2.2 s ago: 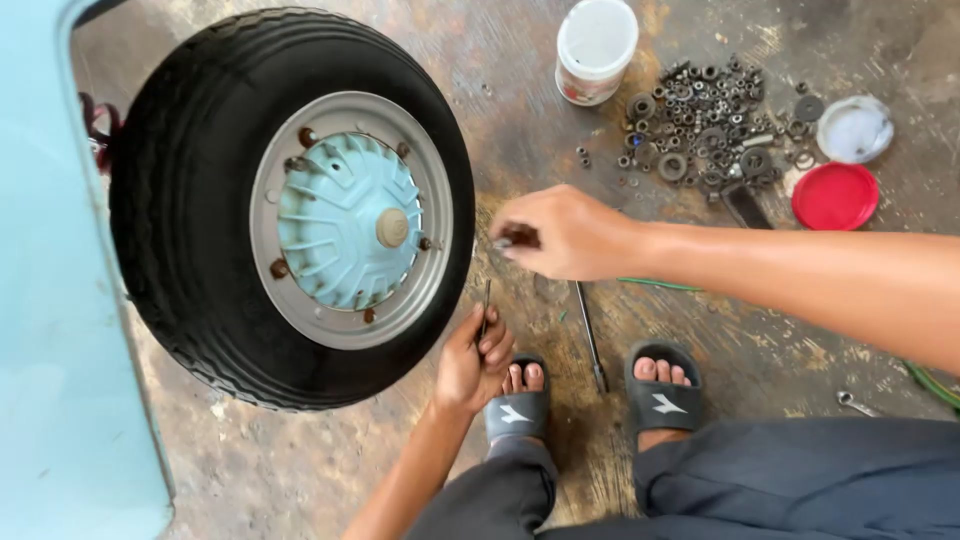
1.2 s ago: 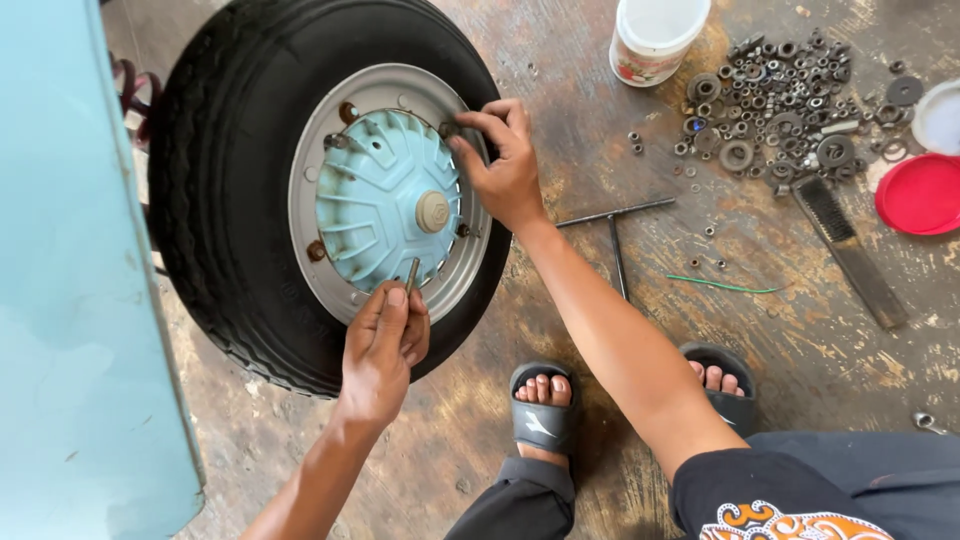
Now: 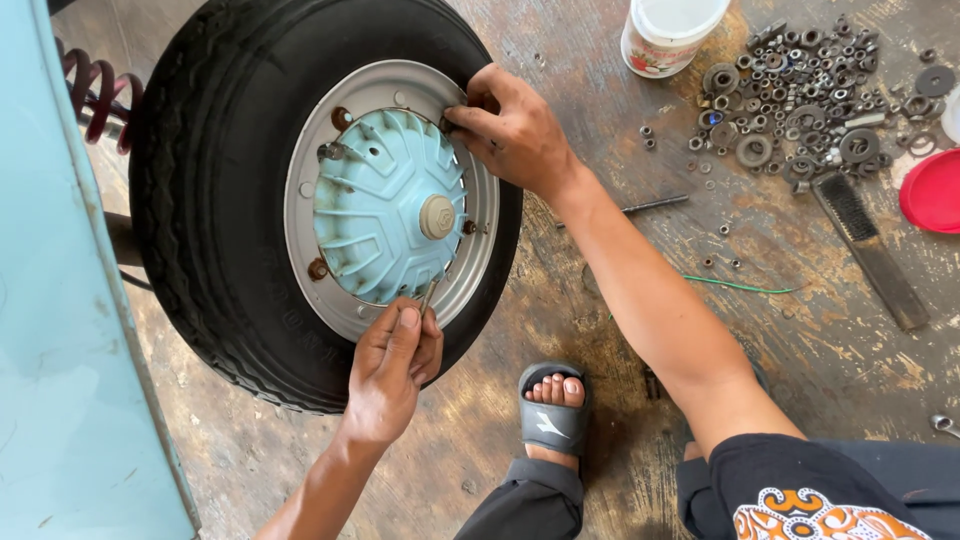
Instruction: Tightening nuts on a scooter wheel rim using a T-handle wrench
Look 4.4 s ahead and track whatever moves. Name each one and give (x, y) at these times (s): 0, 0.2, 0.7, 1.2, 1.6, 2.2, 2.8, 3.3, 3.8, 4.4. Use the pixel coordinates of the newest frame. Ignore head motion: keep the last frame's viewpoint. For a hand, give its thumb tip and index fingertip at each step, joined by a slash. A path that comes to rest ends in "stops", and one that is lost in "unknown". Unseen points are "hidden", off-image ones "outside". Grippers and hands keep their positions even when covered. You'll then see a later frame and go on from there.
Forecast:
long steel bolt: (427, 297) (427, 295) (429, 292) (431, 284) (436, 282) (437, 262) stops
small steel nut: (447, 121) (445, 125) (446, 122) (469, 224) stops
left hand: (409, 313)/(433, 337) (409, 311)/(432, 335) (412, 308)/(433, 334) (409, 300)/(439, 323) (418, 295)/(448, 316) (417, 278)/(446, 299) stops
right hand: (458, 129)/(450, 114) (460, 132)/(447, 113) (460, 131)/(448, 112) (469, 233)/(474, 214) (468, 237)/(466, 222) (464, 241)/(471, 221) (465, 241)/(467, 224) (466, 239)/(472, 222) (468, 241)/(467, 224) (466, 247)/(469, 215)

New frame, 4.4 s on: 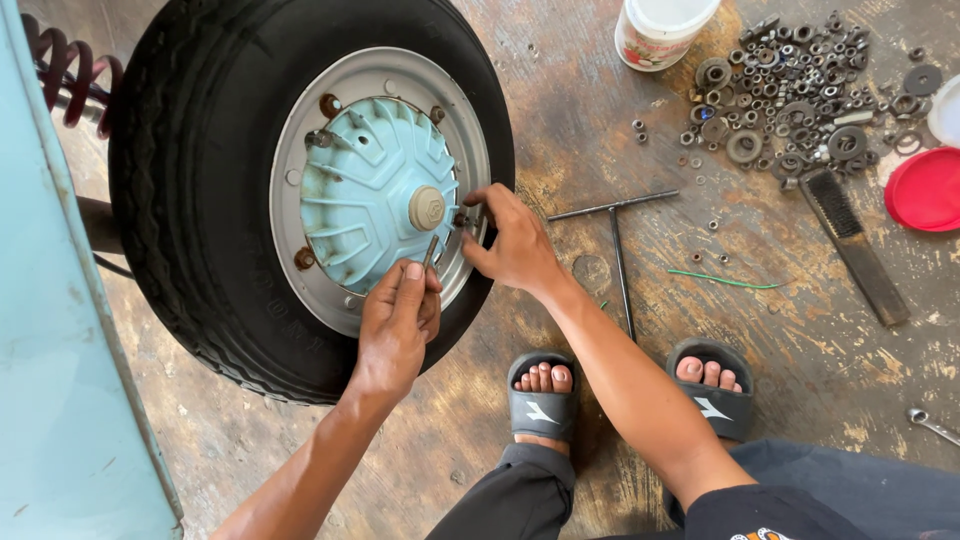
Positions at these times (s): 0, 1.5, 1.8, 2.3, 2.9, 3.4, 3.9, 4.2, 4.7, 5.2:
small steel nut: (461, 218) hidden hidden hidden (483, 217) (462, 220) stops
right hand: (463, 238)/(467, 206) (551, 194)/(560, 181) (556, 200)/(532, 178) (544, 202)/(512, 174) (494, 217)/(491, 210) (467, 227)/(470, 221) stops

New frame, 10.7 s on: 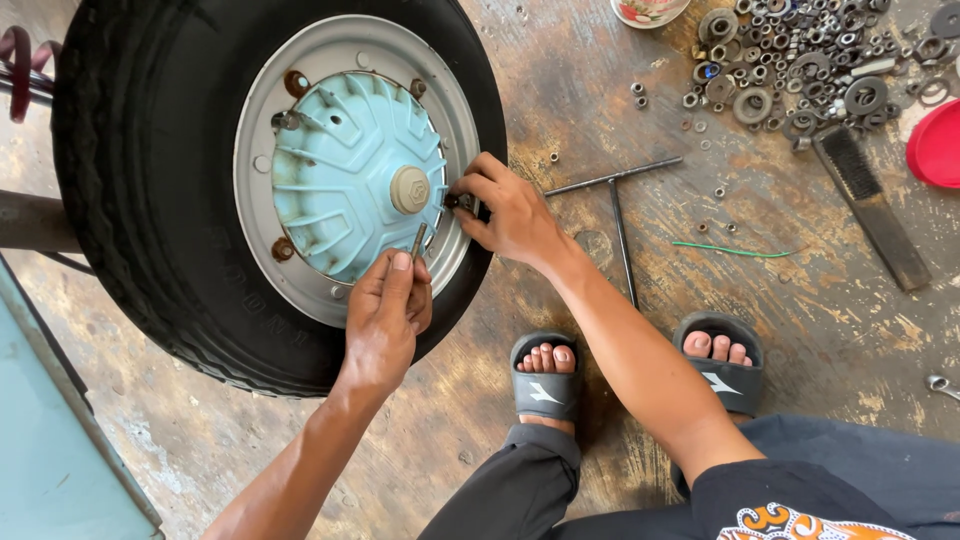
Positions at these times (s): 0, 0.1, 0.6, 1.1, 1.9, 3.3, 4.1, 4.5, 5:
long steel bolt: (418, 241) (419, 241) (420, 241) (421, 242) (716, 176) outside (885, 126) (843, 130) (837, 161)
small steel nut: (451, 201) (452, 201) (455, 197) (460, 199) (745, 167) hidden hidden hidden outside
flat metal washer: hidden hidden hidden hidden hidden hidden (859, 262) (824, 260) (790, 259)
left hand: (398, 257)/(427, 281) (398, 257)/(427, 281) (399, 257)/(425, 280) (402, 254)/(428, 279) (701, 184)/(703, 200) outside (836, 161)/(866, 207) (807, 170)/(831, 193) (791, 184)/(797, 214)
right hand: (456, 215)/(457, 196) (455, 214)/(458, 195) (459, 214)/(463, 192) (461, 214)/(468, 192) (737, 183)/(759, 158) outside outside (871, 251)/(902, 234) outside

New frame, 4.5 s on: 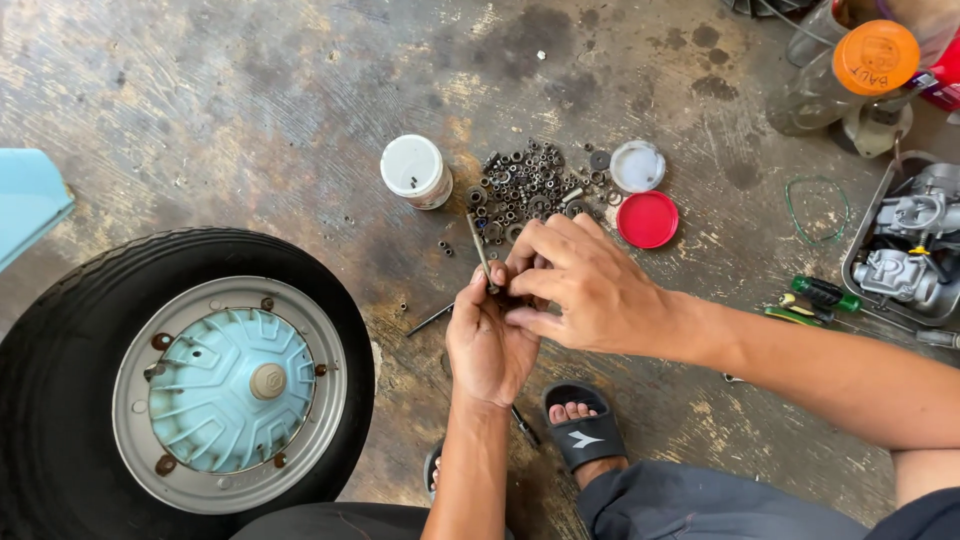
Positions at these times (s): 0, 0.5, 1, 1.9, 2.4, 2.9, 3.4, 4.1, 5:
long steel bolt: (480, 251) (501, 262) (531, 260) (522, 272) (526, 279) (521, 277) (508, 258) (523, 262) (520, 280)
flat metal washer: (507, 323) (509, 325) (522, 326) (520, 327) (523, 329) (520, 329) (514, 326) hidden (509, 291)
left hand: (476, 276)/(495, 283) (486, 282)/(499, 297) (514, 281)/(526, 295) (503, 282)/(524, 272) (500, 290)/(523, 266) (497, 283)/(522, 261) (493, 284)/(513, 257) (496, 281)/(526, 259) (479, 278)/(526, 252)
right hand: (510, 312)/(518, 297) (556, 243)/(549, 241) (553, 233)/(553, 230) (528, 293)/(498, 244) (525, 289)/(495, 256) (526, 295)/(507, 260) (513, 331)/(512, 312) (543, 250)/(536, 238) (533, 279)/(522, 268)

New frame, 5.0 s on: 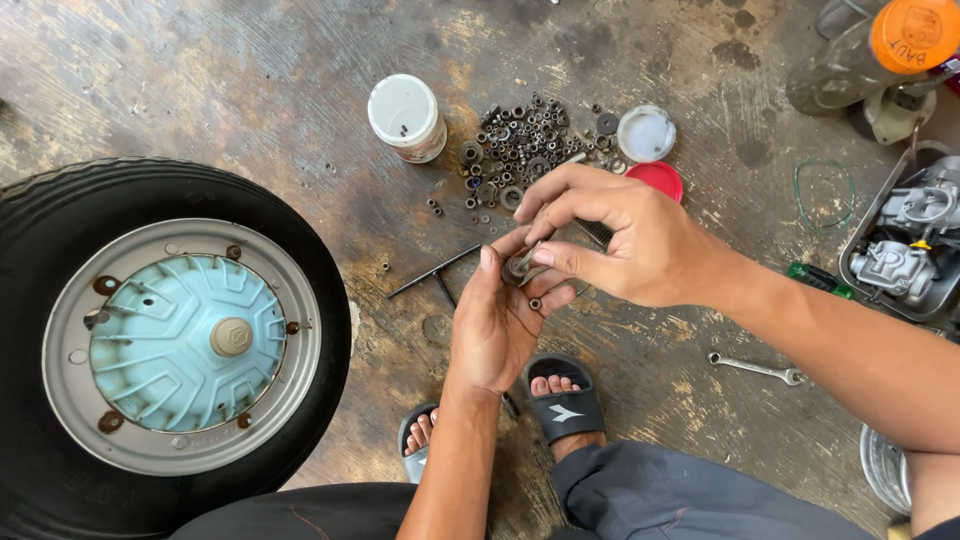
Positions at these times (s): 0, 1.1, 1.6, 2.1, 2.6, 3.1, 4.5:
long steel bolt: (528, 258) (547, 264) (551, 265) (554, 272) (555, 272) (557, 269) (567, 284)
small steel nut: hidden (557, 245) (563, 251) hidden hidden hidden (571, 280)
left hand: (484, 253)/(535, 228) (529, 276)/(544, 280) (532, 275)/(548, 281) (538, 277)/(550, 284) (539, 278)/(548, 283) (543, 274)/(550, 278) (567, 288)/(566, 286)
right hand: (549, 258)/(537, 246) (574, 248)/(556, 239) (573, 253)/(562, 253) (574, 258)/(598, 284) (561, 244)/(598, 282) (567, 241)/(596, 283) (573, 265)/(606, 288)

